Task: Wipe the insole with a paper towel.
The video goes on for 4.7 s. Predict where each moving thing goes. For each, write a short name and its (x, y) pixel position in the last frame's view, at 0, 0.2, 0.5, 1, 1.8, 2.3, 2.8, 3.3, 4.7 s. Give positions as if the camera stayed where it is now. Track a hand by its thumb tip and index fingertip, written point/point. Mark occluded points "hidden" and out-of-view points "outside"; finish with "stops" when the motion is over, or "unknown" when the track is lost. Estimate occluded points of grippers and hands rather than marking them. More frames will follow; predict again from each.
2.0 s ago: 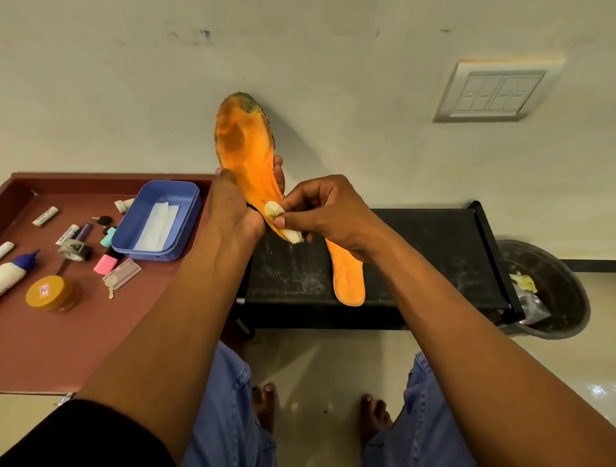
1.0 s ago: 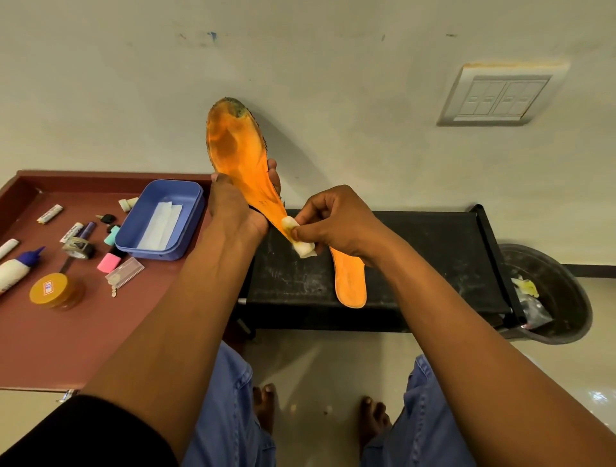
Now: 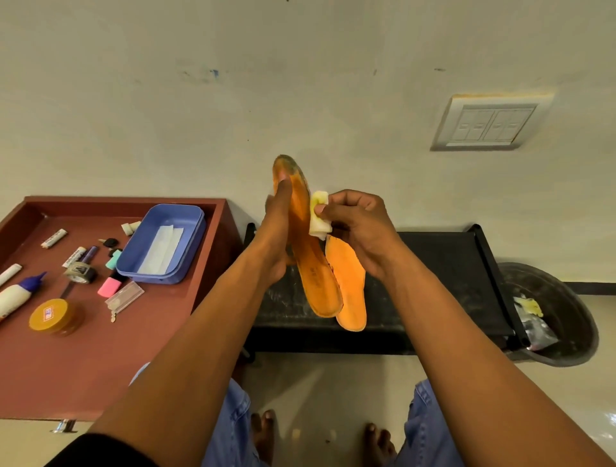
orange insole with dark underside: (305, 239) (294, 225) (304, 229) (318, 247) (302, 230) (306, 228) (300, 223) (286, 216) (274, 199)
folded white paper towel: (320, 214) (309, 216) (342, 205) (341, 202) (298, 226) (305, 224) (306, 226) (299, 233) (299, 227)
left hand: (284, 173)/(285, 191) (287, 170)/(311, 192) (273, 174)/(318, 200) (311, 189)/(344, 210) (273, 178)/(322, 197) (270, 176)/(322, 195) (264, 175)/(319, 192) (241, 175)/(291, 180) (240, 183)/(292, 181)
right hand: (317, 210)/(318, 209) (307, 215)/(309, 211) (338, 206)/(342, 201) (339, 194)/(341, 193) (296, 222)/(297, 216) (302, 216)/(303, 212) (303, 218)/(306, 218) (296, 228)/(298, 224) (295, 225)/(295, 221)

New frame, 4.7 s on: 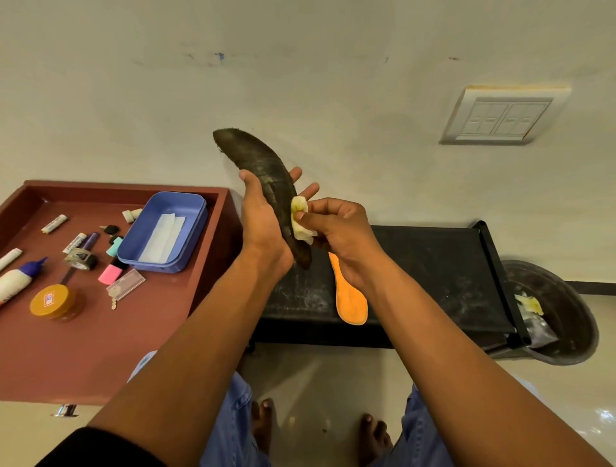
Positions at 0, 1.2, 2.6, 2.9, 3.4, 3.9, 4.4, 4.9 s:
orange insole with dark underside: (277, 190) (271, 194) (275, 202) (266, 200) (258, 200) (280, 190) (317, 208) (330, 206)
folded white paper towel: (301, 219) (289, 232) (290, 238) (292, 237) (288, 238) (289, 219) (315, 201) (338, 181)
left hand: (242, 172)/(296, 172) (237, 174)/(293, 179) (247, 177)/(297, 184) (234, 176)/(274, 174) (226, 180)/(271, 177) (250, 174)/(299, 183) (298, 186)/(341, 203) (313, 187)/(351, 203)
right hand: (298, 217)/(298, 213) (284, 224)/(287, 222) (290, 236)/(284, 225) (288, 233)/(289, 226) (282, 232)/(285, 229) (287, 214)/(286, 211) (313, 198)/(315, 194) (338, 176)/(339, 172)

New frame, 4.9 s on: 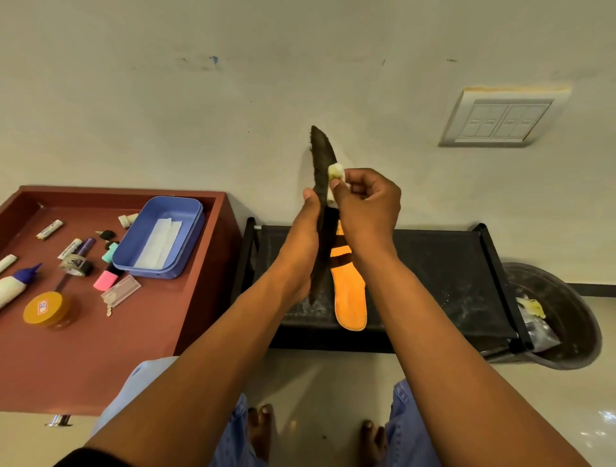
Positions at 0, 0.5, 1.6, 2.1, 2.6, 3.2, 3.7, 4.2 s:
orange insole with dark underside: (324, 210) (306, 205) (288, 274) stops
orange insole: (347, 279) (347, 279) (347, 279) (347, 279) (401, 242) (438, 210) (390, 204) (321, 255)
folded white paper towel: (335, 183) (320, 209) (347, 214) (353, 210) (361, 210) (370, 203) (358, 191) (326, 199)
left hand: (310, 190)/(349, 206) (308, 182)/(312, 176) (273, 256)/(273, 249) (333, 277)/(321, 262) (357, 273)/(321, 258) (339, 224)/(339, 232) (301, 171)/(330, 188) (265, 175)/(310, 189)
right hand: (335, 178)/(336, 173) (317, 205)/(315, 203) (345, 209)/(349, 205) (350, 207)/(355, 203) (361, 206)/(363, 202) (371, 201)/(376, 193) (353, 190)/(358, 184) (324, 195)/(323, 192)

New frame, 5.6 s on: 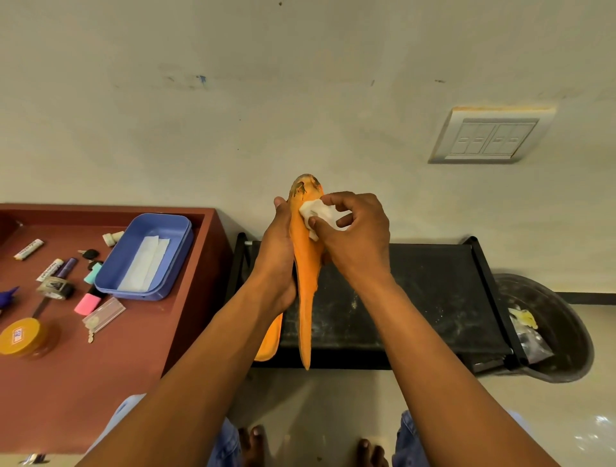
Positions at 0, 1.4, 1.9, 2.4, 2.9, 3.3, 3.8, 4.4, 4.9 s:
orange insole: (307, 265) (305, 275) (314, 279) (305, 270) (296, 269) (304, 274) (290, 263) (302, 273) (302, 270)
folded white paper towel: (321, 215) (300, 223) (344, 206) (321, 218) (291, 236) (306, 220) (279, 244) (326, 220) (331, 216)
left hand: (280, 200)/(317, 210) (284, 204)/(328, 221) (312, 206)/(341, 222) (287, 201)/(327, 220) (271, 197)/(315, 218) (288, 205)/(329, 221) (262, 198)/(307, 225) (295, 202)/(325, 226) (292, 200)/(323, 221)
right hand: (310, 214)/(328, 193) (300, 223)/(298, 217) (350, 202)/(349, 195) (323, 216)/(320, 212) (292, 233)/(290, 227) (309, 217)/(309, 211) (280, 242)/(278, 236) (328, 219)/(326, 215) (337, 213)/(335, 210)

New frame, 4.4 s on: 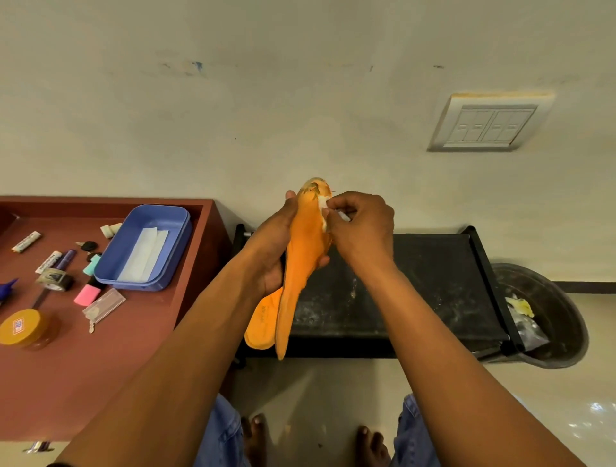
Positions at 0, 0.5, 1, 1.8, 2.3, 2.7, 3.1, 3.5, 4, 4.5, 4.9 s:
orange insole: (301, 260) (302, 257) (275, 228) (269, 224) (273, 221) (261, 217) (278, 202) (300, 211) (301, 215) (264, 201) (300, 196)
folded white paper towel: (325, 208) (330, 204) (270, 243) (268, 245) (266, 234) (266, 238) (278, 222) (306, 207) (308, 209) (264, 243) (289, 213)
left hand: (293, 190)/(324, 214) (291, 188)/(322, 209) (232, 182)/(285, 186) (218, 184)/(270, 183) (224, 179)/(278, 181) (201, 184)/(254, 176) (242, 184)/(296, 188) (278, 189)/(321, 204) (278, 187)/(313, 203) (230, 182)/(280, 186) (276, 189)/(315, 193)
right hand: (327, 207)/(325, 203) (336, 201)/(334, 198) (274, 244)/(272, 235) (270, 245)/(270, 236) (269, 232)/(268, 225) (266, 236)/(265, 228) (278, 219)/(281, 215) (311, 203)/(310, 201) (312, 206)/(310, 202) (266, 238)/(265, 233) (292, 209)/(294, 205)

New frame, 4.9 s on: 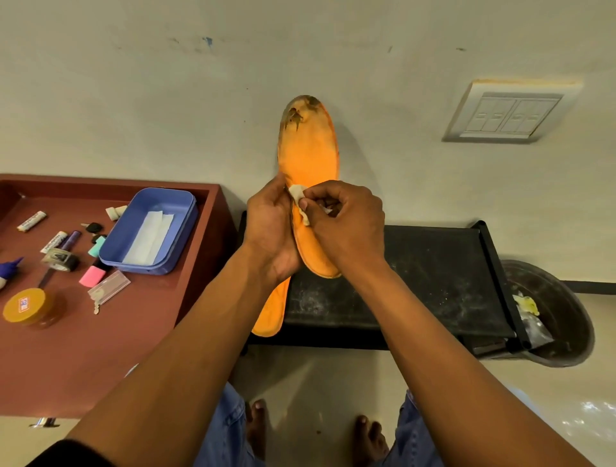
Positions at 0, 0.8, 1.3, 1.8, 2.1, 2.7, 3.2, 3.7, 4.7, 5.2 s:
orange insole: (311, 183) (271, 181) (269, 177) (259, 175) (286, 176) (267, 173) (258, 175) (293, 174) (309, 174) (287, 170)
folded white paper towel: (299, 200) (282, 216) (281, 219) (273, 227) (295, 201) (293, 225) (286, 236) (299, 201) (294, 201) (285, 228)
left hand: (286, 175)/(326, 180) (248, 168)/(287, 164) (234, 155)/(289, 151) (224, 164)/(289, 154) (260, 181)/(320, 178) (237, 171)/(287, 161) (225, 173)/(279, 159) (264, 177)/(321, 186) (279, 181)/(326, 188) (252, 174)/(303, 174)
right hand: (303, 196)/(304, 192) (281, 211)/(285, 207) (282, 216)/(281, 208) (275, 224)/(276, 218) (297, 200)/(299, 194) (293, 221)/(295, 216) (287, 234)/(284, 227) (301, 194)/(304, 196) (297, 200)/(297, 196) (286, 225)/(283, 220)

